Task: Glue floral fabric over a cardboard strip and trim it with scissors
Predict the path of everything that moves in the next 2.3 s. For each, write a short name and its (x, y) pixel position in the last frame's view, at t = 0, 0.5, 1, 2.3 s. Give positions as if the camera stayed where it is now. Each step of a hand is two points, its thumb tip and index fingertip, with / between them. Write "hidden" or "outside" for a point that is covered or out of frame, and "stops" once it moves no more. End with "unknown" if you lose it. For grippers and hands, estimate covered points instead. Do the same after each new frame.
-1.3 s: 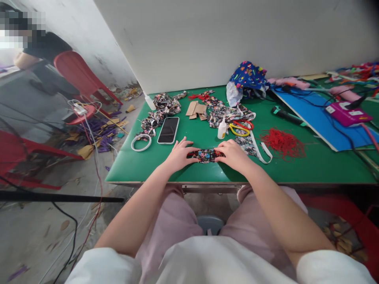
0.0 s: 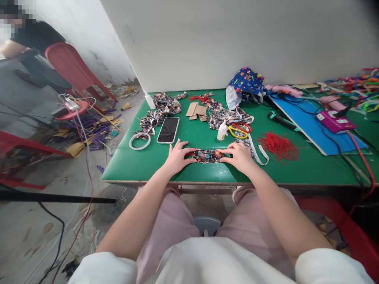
left hand: (196, 159)/(197, 149) (195, 159)/(195, 150) (211, 170)/(201, 152) (234, 172)/(223, 151)
right hand: (220, 159)/(219, 151) (220, 159)/(219, 150) (220, 159)/(219, 151) (229, 145)/(225, 141)

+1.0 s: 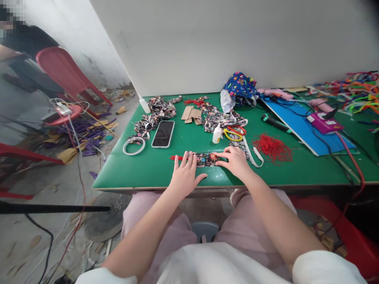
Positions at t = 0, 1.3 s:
left hand: (207, 174)/(197, 156) (230, 175)/(218, 154)
right hand: (216, 162)/(215, 154) (225, 148)/(220, 144)

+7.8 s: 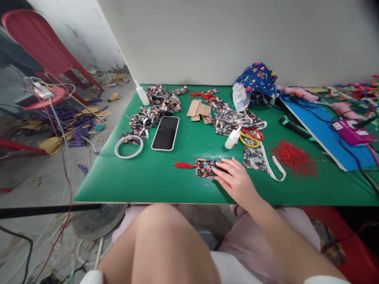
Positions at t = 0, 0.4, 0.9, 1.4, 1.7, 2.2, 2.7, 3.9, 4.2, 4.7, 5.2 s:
floral fabric-covered strip with red tassel: (211, 168) (206, 167) (202, 166) (200, 165) (199, 165) (208, 167) (214, 168) stops
right hand: (218, 176)/(213, 169) (213, 178)/(208, 170) (201, 171)/(200, 161) (199, 171)/(198, 163) (199, 171)/(198, 163) (218, 172)/(213, 166) (217, 172)/(213, 166) (231, 172)/(230, 162) (232, 172)/(230, 161) (221, 173)/(219, 162) (219, 171)/(218, 161)

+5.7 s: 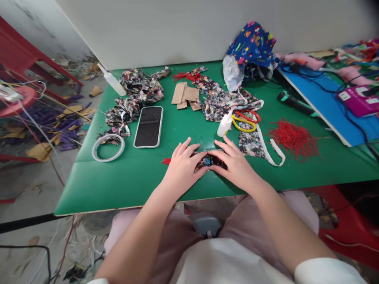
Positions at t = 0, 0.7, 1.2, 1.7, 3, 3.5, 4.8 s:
left hand: (207, 166)/(207, 154) (203, 167)/(203, 154) (198, 167)/(199, 154) (188, 167)/(189, 154) (178, 165)/(189, 163) (179, 168)/(190, 169) (210, 170)/(214, 164)
right hand: (211, 165)/(209, 153) (214, 165)/(213, 153) (216, 165)/(214, 153) (223, 164)/(220, 152) (237, 159)/(225, 160) (236, 160)/(224, 162) (233, 160)/(220, 163)

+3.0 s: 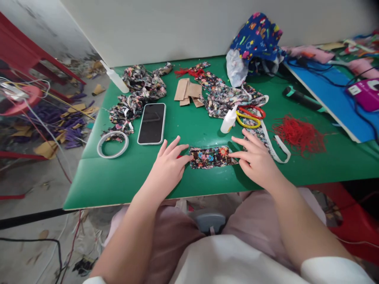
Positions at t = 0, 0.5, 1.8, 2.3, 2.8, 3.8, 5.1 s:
floral fabric-covered strip with red tassel: (210, 157) (211, 157) (218, 155) (220, 156) (220, 157) (211, 157) (208, 157)
left hand: (181, 161)/(193, 159) (183, 164)/(194, 165) (214, 166)/(217, 160) (213, 165)/(215, 153) (213, 164)/(216, 150) (188, 156)/(188, 158) (192, 156)/(193, 155)
right hand: (242, 155)/(229, 157) (240, 156)/(228, 158) (237, 156)/(224, 159) (238, 149)/(229, 146) (239, 149)/(231, 146) (232, 153)/(226, 150) (212, 171)/(210, 151)

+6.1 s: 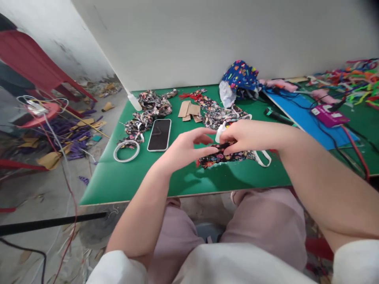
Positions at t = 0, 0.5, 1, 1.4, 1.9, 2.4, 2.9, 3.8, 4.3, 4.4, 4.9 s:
floral fabric-covered strip with red tassel: (222, 155) (213, 136) (222, 135) (225, 130) (217, 142) (218, 141) (218, 141) (218, 138) (217, 141) (218, 142) (206, 131)
left hand: (215, 147)/(215, 135) (216, 140)/(211, 141) (224, 149)/(214, 123) (221, 142)/(217, 130) (199, 131)/(202, 146) (200, 132)/(193, 116) (199, 130)/(188, 116) (205, 136)/(202, 121) (215, 143)/(205, 120) (217, 145)/(207, 121) (206, 135)/(190, 113)
right hand: (224, 151)/(226, 150) (222, 128)/(225, 98) (229, 120)/(240, 89) (225, 126)/(249, 83) (220, 131)/(235, 90) (220, 131)/(233, 91) (220, 130)/(233, 92) (222, 129)/(233, 93) (218, 131)/(228, 96) (221, 128)/(230, 96) (211, 137)/(221, 101)

